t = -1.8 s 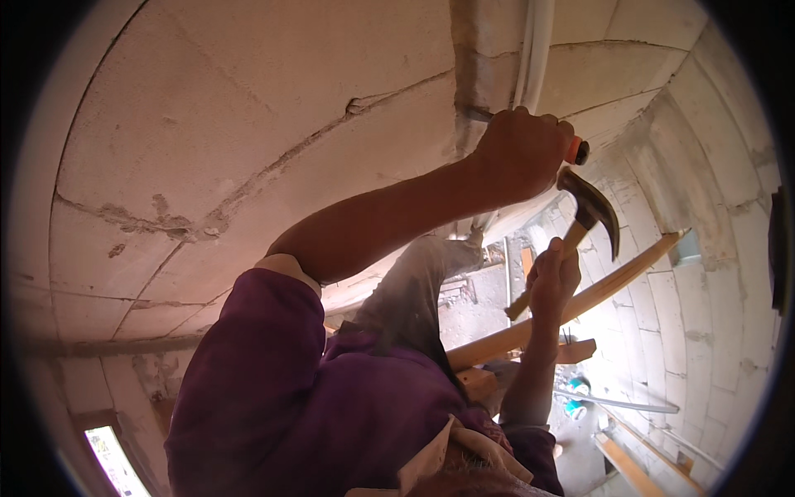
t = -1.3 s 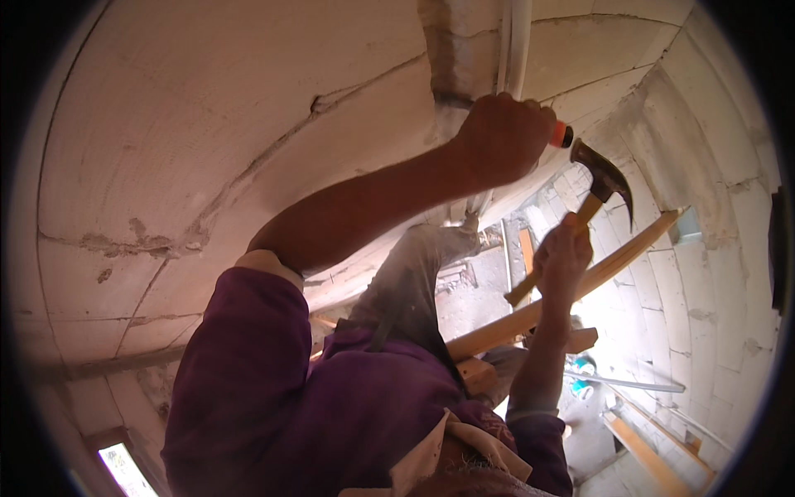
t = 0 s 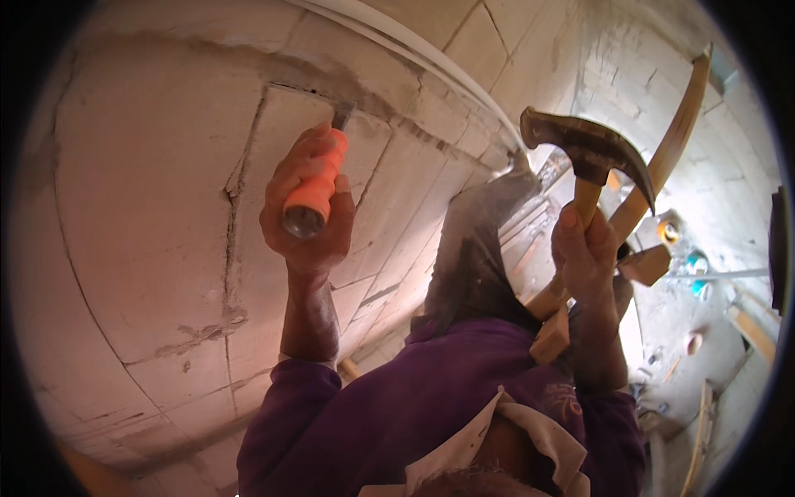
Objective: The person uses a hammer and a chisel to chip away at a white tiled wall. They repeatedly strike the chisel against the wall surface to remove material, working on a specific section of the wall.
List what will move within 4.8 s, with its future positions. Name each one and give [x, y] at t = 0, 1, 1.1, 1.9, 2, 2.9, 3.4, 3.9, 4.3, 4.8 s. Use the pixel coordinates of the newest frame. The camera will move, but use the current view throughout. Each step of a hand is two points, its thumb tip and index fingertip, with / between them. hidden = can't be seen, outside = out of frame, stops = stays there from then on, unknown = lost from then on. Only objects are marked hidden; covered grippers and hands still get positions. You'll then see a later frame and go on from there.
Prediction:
orange-handled chisel: [318, 180] [302, 175] [321, 170] [356, 165] [361, 166] [413, 134] [410, 120] [420, 105] [422, 89] [431, 147]
claw hammer with wooden handle: [586, 193] [576, 201] [579, 202] [577, 212] [576, 211] [593, 271] [632, 256] [634, 235] [572, 156] [618, 186]
left hand: [345, 178]/[327, 159] [337, 173]/[291, 153] [351, 174]/[310, 149] [382, 169]/[355, 151] [386, 168]/[362, 150] [422, 131]/[412, 115] [417, 115]/[408, 102] [420, 107]/[413, 93] [427, 91]/[418, 67] [444, 141]/[431, 125]
right hand: [566, 210]/[560, 228] [555, 223]/[548, 229] [560, 220]/[554, 229] [561, 227]/[554, 235] [560, 227]/[553, 238] [521, 250]/[526, 238] [551, 225]/[554, 235] [559, 218]/[555, 219] [546, 176]/[550, 188] [592, 205]/[585, 220]

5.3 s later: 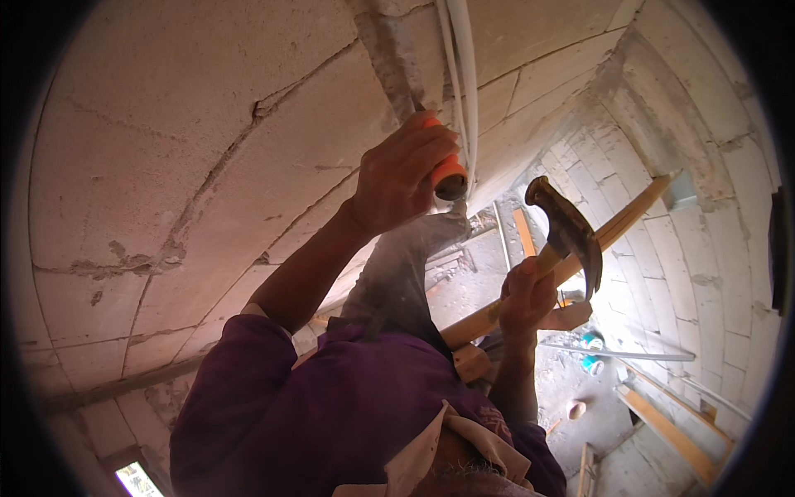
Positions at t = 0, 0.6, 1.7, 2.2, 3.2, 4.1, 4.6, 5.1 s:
orange-handled chisel: [440, 155] [437, 153] [478, 128] [493, 109] [420, 165] [413, 157] [461, 163] [477, 132]
claw hammer with wooden handle: [550, 253] [501, 250] [587, 257] [577, 205] [522, 256] [506, 256] [541, 264] [561, 246]
left hand: [449, 159]/[454, 140] [441, 155]/[449, 141] [471, 133]/[485, 119] [480, 118]/[491, 105] [423, 163]/[430, 148] [418, 156]/[419, 139] [454, 163]/[474, 151] [467, 139]/[486, 126]
right hand: [529, 261]/[518, 275] [478, 257]/[485, 262] [532, 246]/[523, 248] [556, 207]/[544, 224] [507, 262]/[496, 272] [480, 262]/[482, 252] [523, 269]/[516, 282] [542, 251]/[533, 269]

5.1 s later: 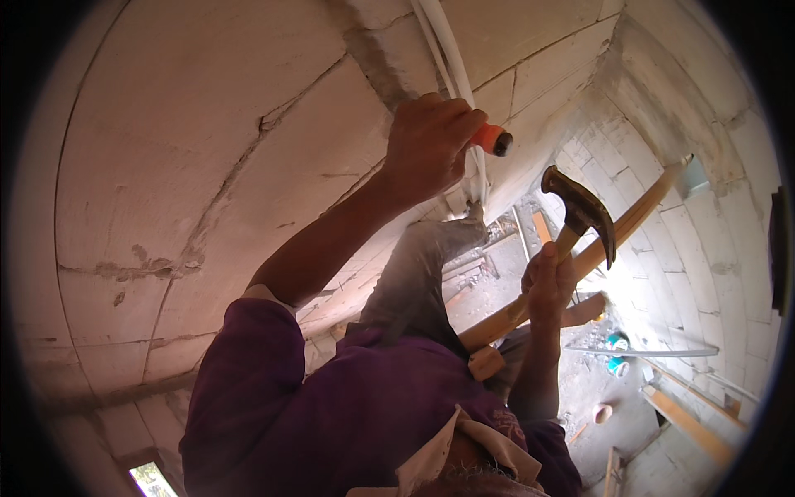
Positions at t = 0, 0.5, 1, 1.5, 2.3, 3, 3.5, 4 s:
orange-handled chisel: [472, 130] [471, 126] [475, 114] [469, 111] [466, 113] [465, 95] [468, 107] [434, 167]
claw hammer with wooden handle: [568, 239] [585, 238] [557, 192] [552, 178] [554, 195] [592, 176] [555, 166] [584, 233]
left hand: [464, 139]/[480, 124] [471, 132]/[481, 115] [474, 120]/[482, 103] [467, 120]/[473, 99] [462, 118]/[470, 100] [466, 106]/[466, 85] [474, 123]/[472, 97] [437, 168]/[442, 148]
right hand: [548, 245]/[541, 264] [576, 247]/[547, 265] [552, 208]/[535, 228] [539, 189]/[528, 211] [537, 216]/[526, 226] [573, 183]/[560, 200] [540, 177]/[532, 200] [569, 239]/[555, 262]

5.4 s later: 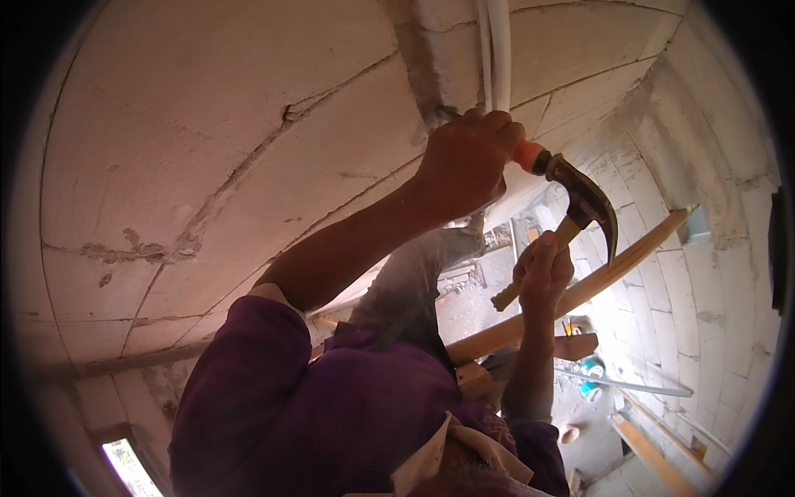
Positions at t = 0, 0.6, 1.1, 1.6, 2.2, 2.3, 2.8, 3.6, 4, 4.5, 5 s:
orange-handled chisel: [509, 147] [488, 184] [474, 165] [475, 155] [502, 135] [512, 135] [500, 177] [485, 157] [498, 144] [511, 126] [489, 212]
claw hammer with wooden handle: [568, 230] [596, 263] [580, 270] [534, 257] [596, 258] [588, 259] [594, 259] [582, 300] [552, 247] [567, 222] [583, 285]
left hand: [498, 158]/[513, 142] [483, 181]/[498, 170] [468, 163]/[488, 152] [465, 157]/[486, 144] [490, 143]/[509, 128] [492, 140]/[510, 124] [490, 175]/[510, 163] [473, 159]/[496, 144] [481, 153]/[504, 134] [495, 131]/[509, 116] [490, 222]/[490, 205]
right hand: [563, 243]/[547, 256] [580, 264]/[560, 282] [560, 279]/[540, 293] [511, 275]/[510, 280] [567, 261]/[552, 268] [556, 248]/[545, 259] [569, 258]/[552, 277] [550, 296]/[532, 303] [537, 261]/[527, 273] [552, 223]/[542, 242] [560, 289]/[551, 308]

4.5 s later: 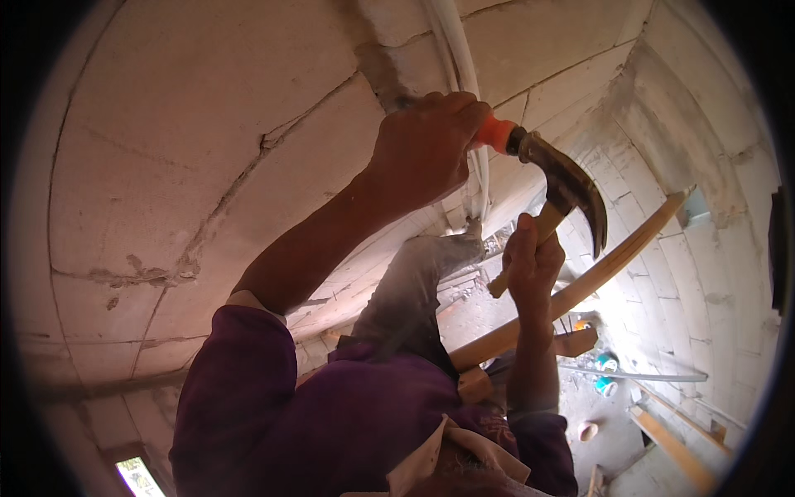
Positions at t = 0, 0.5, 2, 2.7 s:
orange-handled chisel: [481, 128] [474, 215] [391, 293] [392, 285]
claw hammer with wooden handle: [550, 216] [577, 278] [507, 285] [413, 272]
left hand: [465, 135]/[476, 118] [475, 225]/[473, 208] [401, 307]/[380, 307] [412, 275]/[416, 258]
right hand: [535, 219]/[527, 239] [554, 286]/[547, 305] [492, 301]/[498, 309] [422, 301]/[435, 298]

